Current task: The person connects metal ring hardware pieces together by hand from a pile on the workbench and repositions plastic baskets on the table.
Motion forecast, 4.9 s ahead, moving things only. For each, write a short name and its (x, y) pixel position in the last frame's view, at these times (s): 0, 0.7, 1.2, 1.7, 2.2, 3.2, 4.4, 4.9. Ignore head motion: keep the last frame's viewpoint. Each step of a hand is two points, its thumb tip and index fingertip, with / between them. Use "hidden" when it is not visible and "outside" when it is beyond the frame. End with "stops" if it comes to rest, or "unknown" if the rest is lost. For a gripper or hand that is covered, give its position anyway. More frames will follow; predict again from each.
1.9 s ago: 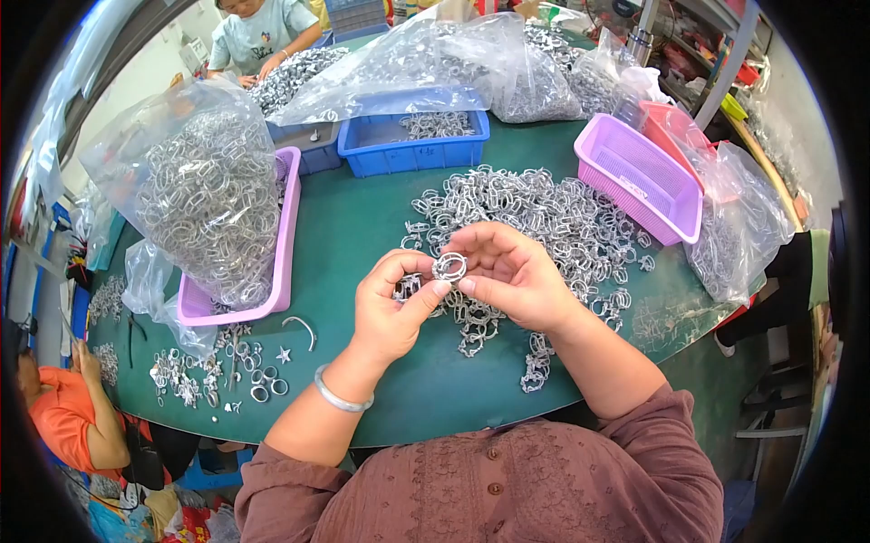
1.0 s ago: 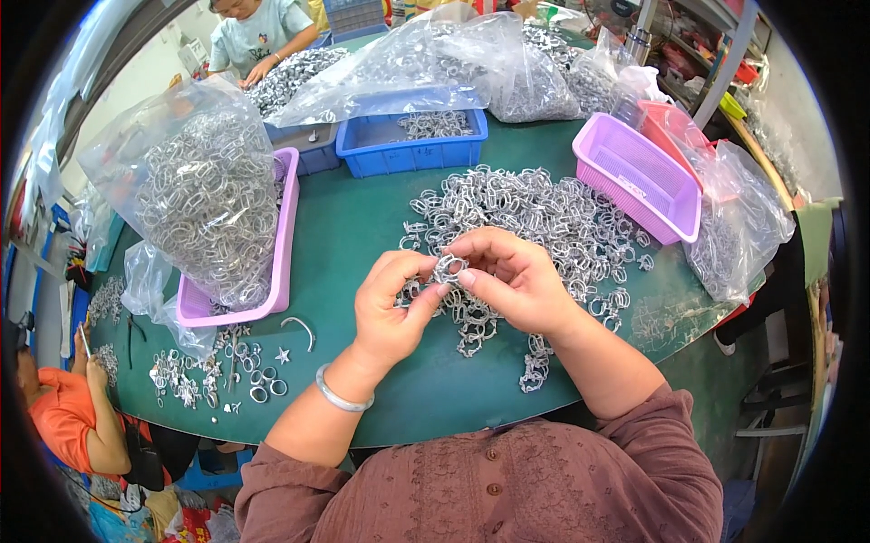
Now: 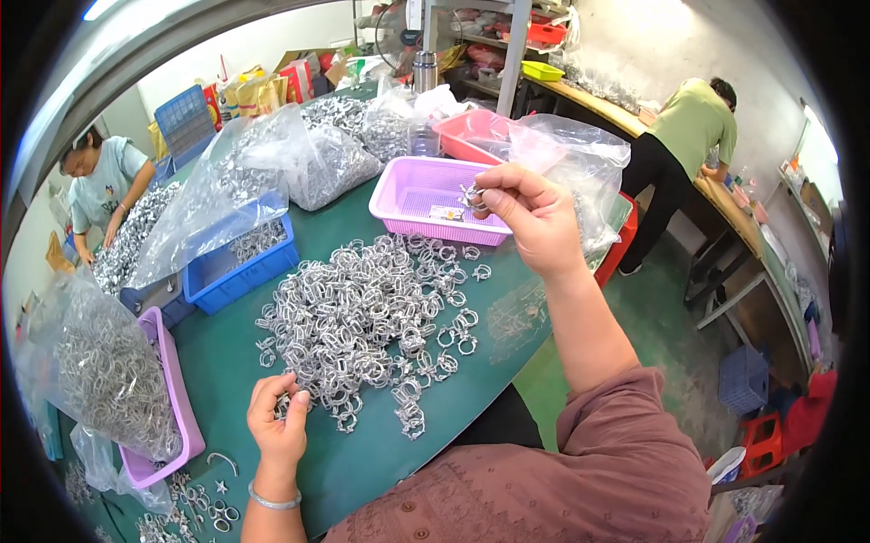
right hand: (488, 195)/(478, 182) (542, 122)/(538, 114) (488, 149)/(485, 135) (384, 284)/(374, 274) (318, 354)/(303, 347) (318, 374)/(302, 367) (318, 374)/(308, 364) (325, 378)/(300, 346)

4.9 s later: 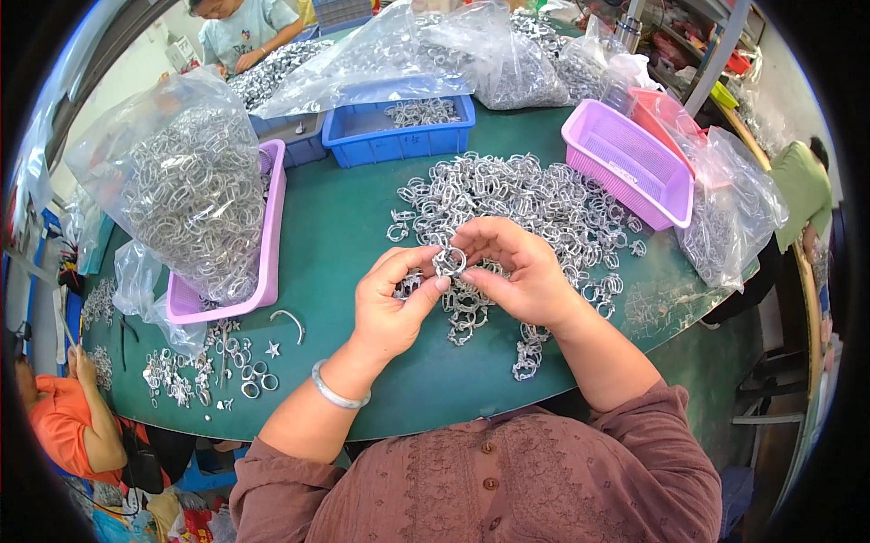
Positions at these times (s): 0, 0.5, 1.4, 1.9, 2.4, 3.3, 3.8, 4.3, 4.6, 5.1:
small bunch of silver metal rings: (408, 285) (408, 283) (408, 282) (409, 282) (424, 295) (423, 302) (421, 296) (386, 258) (138, 21) hidden
silver metal ring: (450, 262) (450, 261) (450, 261) (451, 263) (448, 262) (449, 265) (444, 266) (391, 241) hidden hidden
left hand: (444, 281)/(440, 250) (441, 281)/(438, 247) (440, 279)/(440, 246) (442, 280)/(440, 249) (423, 258)/(443, 274) (424, 255)/(440, 284) (416, 249)/(437, 275) (382, 213)/(404, 215) outside (168, 11)/(167, 13)
right hand: (469, 277)/(461, 231) (470, 274)/(464, 225) (472, 270)/(463, 237) (471, 268)/(463, 243) (470, 266)/(460, 249) (469, 261)/(457, 254) (462, 269)/(454, 258) (480, 273)/(472, 259) (484, 261)/(477, 251) (488, 241)/(482, 232)

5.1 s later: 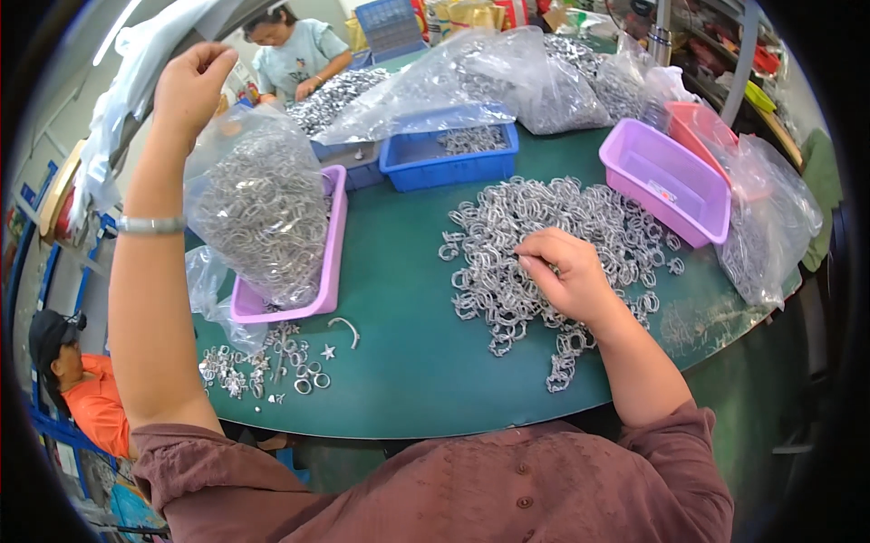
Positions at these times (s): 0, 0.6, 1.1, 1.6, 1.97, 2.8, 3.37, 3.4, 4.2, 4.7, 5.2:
left hand: (232, 51)/(231, 51) (486, 275)/(478, 249) (505, 291)/(500, 252) (503, 291)/(497, 261) (501, 296)/(501, 274) (503, 296)/(489, 252) (496, 293)/(482, 243) (496, 293)/(482, 243) (480, 271)/(499, 258) (476, 263)/(497, 259) (472, 260)/(493, 258)
right hand: (528, 261)/(523, 252) (530, 266)/(524, 255) (518, 283)/(518, 273) (521, 279)/(514, 265) (519, 279)/(512, 263) (522, 279)/(520, 263) unknown

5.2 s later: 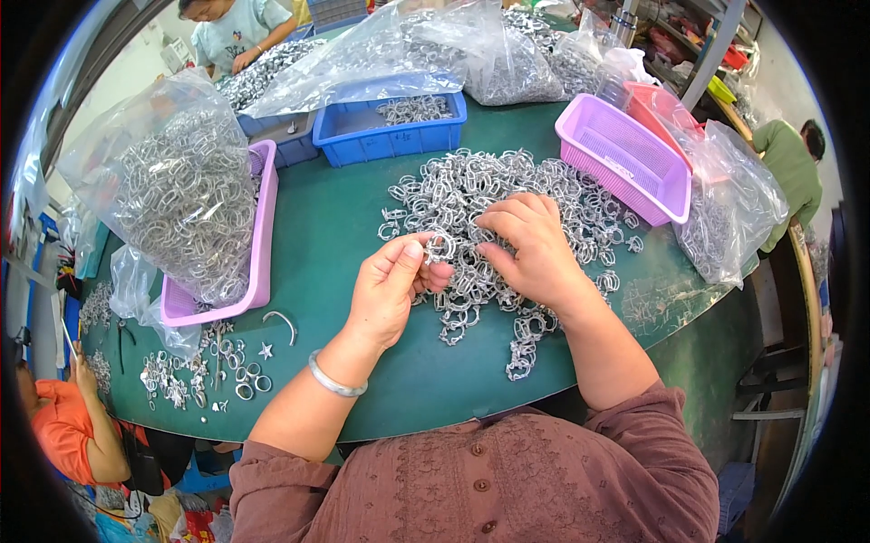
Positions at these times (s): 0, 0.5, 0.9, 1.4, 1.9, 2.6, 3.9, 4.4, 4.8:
silver metal ring: (438, 247) (425, 247) (418, 280) (411, 286) (406, 276) (415, 290) (406, 275) (402, 270) (394, 269)
silver metal ring: hidden (489, 222) (467, 248) (455, 262) (448, 252) (451, 252) (451, 256) (441, 251) (401, 261)
left hand: (414, 240)/(437, 237) (397, 236)/(423, 230) (460, 277)/(452, 246) (454, 279)/(448, 257) (443, 266)/(438, 242) (419, 246)/(442, 234) (447, 276)/(403, 201) (439, 269)/(407, 202) (373, 235)/(396, 221)
right hand: (486, 247)/(485, 224) (493, 234)/(486, 198) (480, 255)/(471, 208) (469, 268)/(459, 227) (467, 265)/(460, 237) (468, 258)/(459, 239) (474, 259)/(464, 232) (485, 242)/(475, 223) (491, 233)/(486, 210)

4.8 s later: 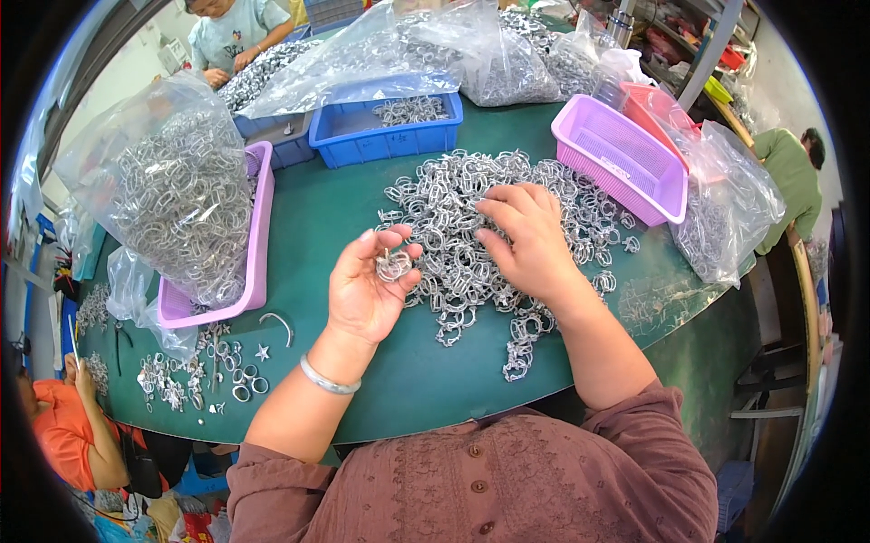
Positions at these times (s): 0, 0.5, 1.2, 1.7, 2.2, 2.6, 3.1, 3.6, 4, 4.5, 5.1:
silver metal ring: (390, 270) (414, 293) (416, 301) (419, 305) (414, 287) (408, 286) (406, 283) (407, 284) (396, 287) (392, 276) (375, 270)
silver metal ring: hidden hidden hidden (508, 215) (456, 262) (451, 259) (447, 257) (447, 257) (434, 261) (760, 127) hidden
left hand: (369, 236)/(392, 222) (424, 254)/(433, 243) (431, 258)/(441, 251) (437, 264)/(445, 259) (459, 283)/(453, 257) (448, 279)/(441, 252) (445, 274)/(441, 250) (445, 273)/(440, 254) (429, 277)/(424, 257) (398, 241)/(403, 226) (380, 235)/(383, 223)
right hand: (486, 234)/(482, 211) (473, 248)/(472, 231) (506, 212)/(498, 198) (518, 207)/(514, 201) (468, 262)/(457, 242) (473, 268)/(455, 239) (467, 265)/(453, 238) (461, 269)/(452, 243) (448, 272)/(436, 241) (755, 123)/(762, 116) (547, 163)/(543, 145)

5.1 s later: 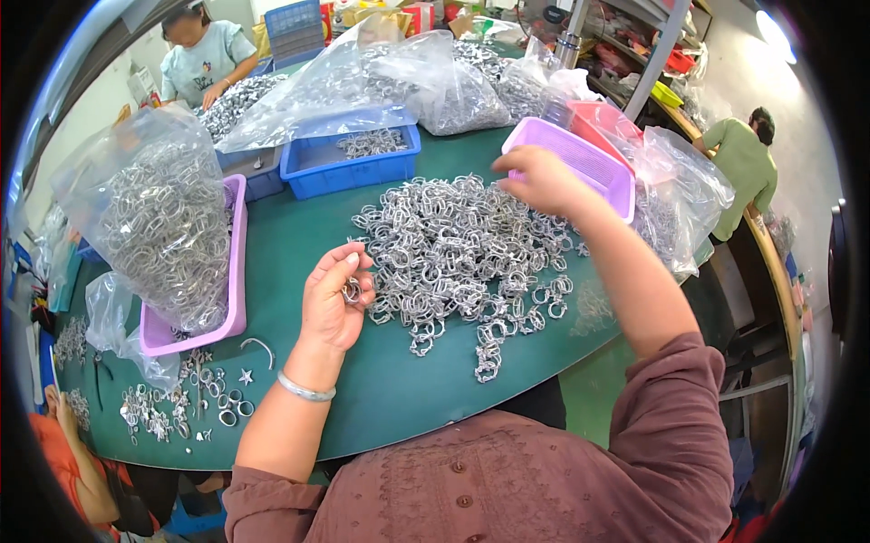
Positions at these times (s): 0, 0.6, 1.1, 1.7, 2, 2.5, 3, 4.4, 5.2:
silver metal ring: (351, 291) (360, 295) (368, 299) (379, 305) (377, 303) (358, 301) (367, 299) (380, 309) (374, 296)
silver metal ring: hidden (453, 196) (401, 264) (399, 282) (399, 276) (607, 131) hidden hidden hidden
left hand: (354, 258)/(356, 246) (364, 258)/(370, 253) (380, 260)/(395, 261) (383, 265)/(394, 279) (373, 256)/(394, 262) (357, 265)/(371, 261) (368, 264)/(379, 259) (390, 276)/(400, 270) (406, 286)/(403, 277)
right hand: (503, 184)/(498, 168) (461, 204)/(462, 197) (410, 278)/(398, 239) (421, 285)/(397, 261) (415, 291)/(402, 264) (600, 138)/(609, 124) (617, 156)/(619, 138) (472, 229)/(471, 209) (421, 282)/(410, 232)

